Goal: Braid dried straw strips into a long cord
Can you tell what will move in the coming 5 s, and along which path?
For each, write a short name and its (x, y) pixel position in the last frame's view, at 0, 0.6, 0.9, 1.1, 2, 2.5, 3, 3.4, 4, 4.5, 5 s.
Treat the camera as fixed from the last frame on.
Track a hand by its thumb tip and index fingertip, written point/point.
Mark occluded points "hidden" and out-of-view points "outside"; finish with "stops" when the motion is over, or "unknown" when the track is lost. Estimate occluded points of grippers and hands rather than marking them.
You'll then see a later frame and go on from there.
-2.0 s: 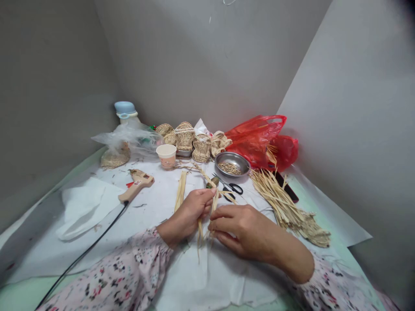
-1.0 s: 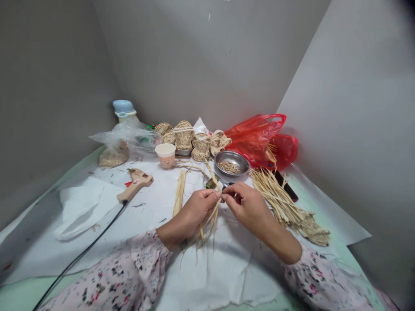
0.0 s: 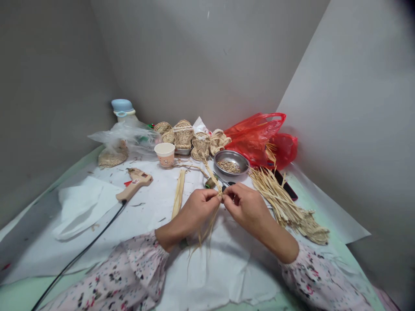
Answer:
braided straw cord: (219, 191) (219, 191) (218, 191) (217, 191) (225, 188) (228, 186) (223, 187) (222, 189) (219, 189) (217, 190) (212, 189)
left hand: (222, 198)/(221, 209) (220, 198)/(225, 207) (219, 198)/(221, 207) (219, 199)/(218, 209) (222, 199)/(221, 208) (228, 213)/(227, 219) (216, 185)/(218, 188) (223, 192)/(221, 204) (222, 196)/(217, 208) (217, 194)/(216, 206) (216, 190)/(210, 202)
right hand: (227, 198)/(225, 199) (226, 197)/(222, 206) (224, 197)/(219, 202) (224, 198)/(218, 203) (228, 193)/(225, 196) (229, 190)/(228, 195) (225, 192)/(225, 197) (223, 195)/(224, 201) (223, 196)/(220, 200) (222, 194)/(221, 203) (217, 209)/(214, 211)

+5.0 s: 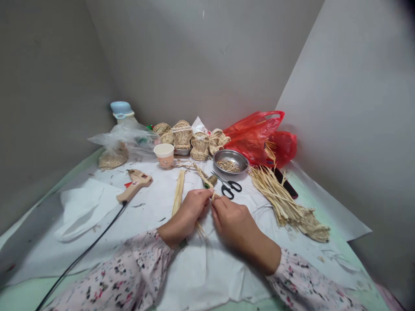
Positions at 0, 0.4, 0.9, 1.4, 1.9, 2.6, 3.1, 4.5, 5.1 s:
dried straw strip: hidden hidden hidden hidden (213, 209) (210, 229) (212, 233) (213, 234) (214, 238)
left hand: (215, 190)/(210, 202) (215, 187)/(216, 198) (215, 186)/(217, 197) (217, 189)/(220, 199) (216, 187)/(214, 198) (214, 186)/(209, 198) (217, 187)/(217, 198) (222, 194)/(223, 205) (220, 197)/(220, 206)
right hand: (216, 209)/(214, 210) (215, 212)/(213, 214) (254, 188)/(255, 188) (261, 182)/(260, 183) (221, 213)/(216, 212) (225, 230)/(206, 220) (221, 198)/(218, 192) (224, 195)/(217, 199) (222, 196)/(217, 201)

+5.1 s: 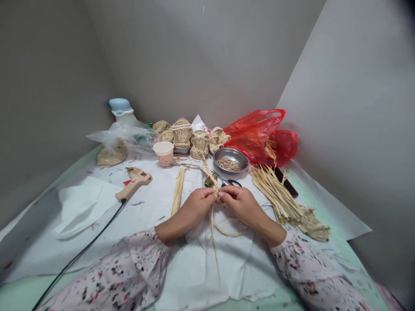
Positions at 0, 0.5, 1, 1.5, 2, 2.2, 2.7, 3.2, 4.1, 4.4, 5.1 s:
braided straw cord: (216, 188) (221, 186) (224, 185) (226, 184) (221, 186) (219, 186) (216, 188) (210, 188) (216, 187) (217, 188) (221, 186)
left hand: (219, 195)/(219, 205) (216, 193)/(217, 201) (222, 201)/(220, 208) (228, 208)/(225, 214) (220, 190)/(220, 202) (223, 193)/(220, 206) (220, 195)/(218, 207) (215, 190)/(209, 201) (221, 191)/(220, 202) (223, 196)/(222, 205) (215, 194)/(214, 202)
right hand: (222, 195)/(217, 200) (225, 193)/(223, 195) (227, 190)/(225, 193) (228, 187)/(227, 191) (223, 192)/(224, 197) (222, 194)/(222, 199) (224, 193)/(218, 197) (217, 207)/(210, 202) (225, 190)/(222, 197) (221, 196)/(222, 205) (225, 192)/(222, 197)

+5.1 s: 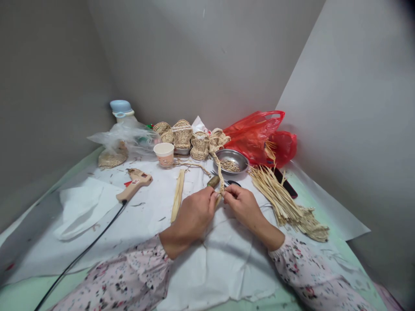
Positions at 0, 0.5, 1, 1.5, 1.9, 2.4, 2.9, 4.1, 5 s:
braided straw cord: (222, 187) (226, 184) (224, 185) (219, 188) (217, 189) (212, 188) (214, 188) (220, 183) (218, 185)
left hand: (215, 195)/(215, 202) (225, 209)/(223, 216) (218, 188)/(220, 188) (224, 196)/(219, 208) (222, 197)/(218, 208) (217, 191)/(209, 205) (220, 191)/(219, 202) (226, 198)/(224, 208) (227, 193)/(224, 204)
right hand: (225, 193)/(222, 198) (226, 189)/(224, 195) (225, 190)/(225, 195) (223, 196)/(218, 199) (223, 196)/(224, 203) (222, 211)/(216, 210) (228, 192)/(227, 198) (221, 189)/(221, 198) (220, 192)/(217, 196)

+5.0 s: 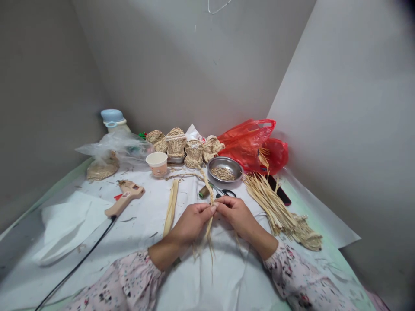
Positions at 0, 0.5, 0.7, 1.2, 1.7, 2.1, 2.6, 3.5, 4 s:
dried straw strip: hidden hidden hidden (204, 226) (200, 236) (200, 244) (204, 243) hidden hidden
left hand: (221, 206)/(219, 218) (218, 207)/(216, 219) (217, 208)/(217, 219) (211, 204)/(211, 214) (211, 202)/(207, 213) (211, 201)/(206, 212) (211, 201)/(210, 212) (213, 202)/(214, 211) (213, 202)/(214, 212)
right hand: (215, 205)/(212, 208) (265, 200)/(265, 199) (264, 194)/(263, 197) (221, 214)/(214, 209) (211, 233)/(205, 223) (218, 209)/(215, 201) (214, 211)/(208, 201) (273, 201)/(270, 202) (267, 195)/(270, 200)

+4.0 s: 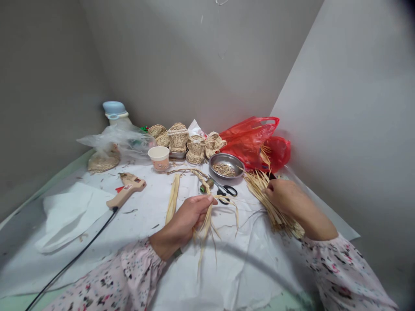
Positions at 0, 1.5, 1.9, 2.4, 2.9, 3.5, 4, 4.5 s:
dried straw strip: (265, 190) (226, 244) (215, 243) (194, 244) (197, 245) hidden hidden hidden
left hand: (215, 196)/(215, 206) (211, 194)/(209, 203) (212, 194)/(208, 203) (215, 196)/(214, 204) (218, 201)/(217, 211) (217, 202)/(216, 214) (216, 205)/(219, 214) (218, 205)/(221, 214)
right hand: (268, 192)/(271, 197) (220, 210)/(208, 209) (217, 215)/(204, 215) (224, 206)/(215, 198) (219, 202)/(215, 202) (218, 203)/(216, 202) (220, 202)/(214, 209) (219, 203)/(215, 211)

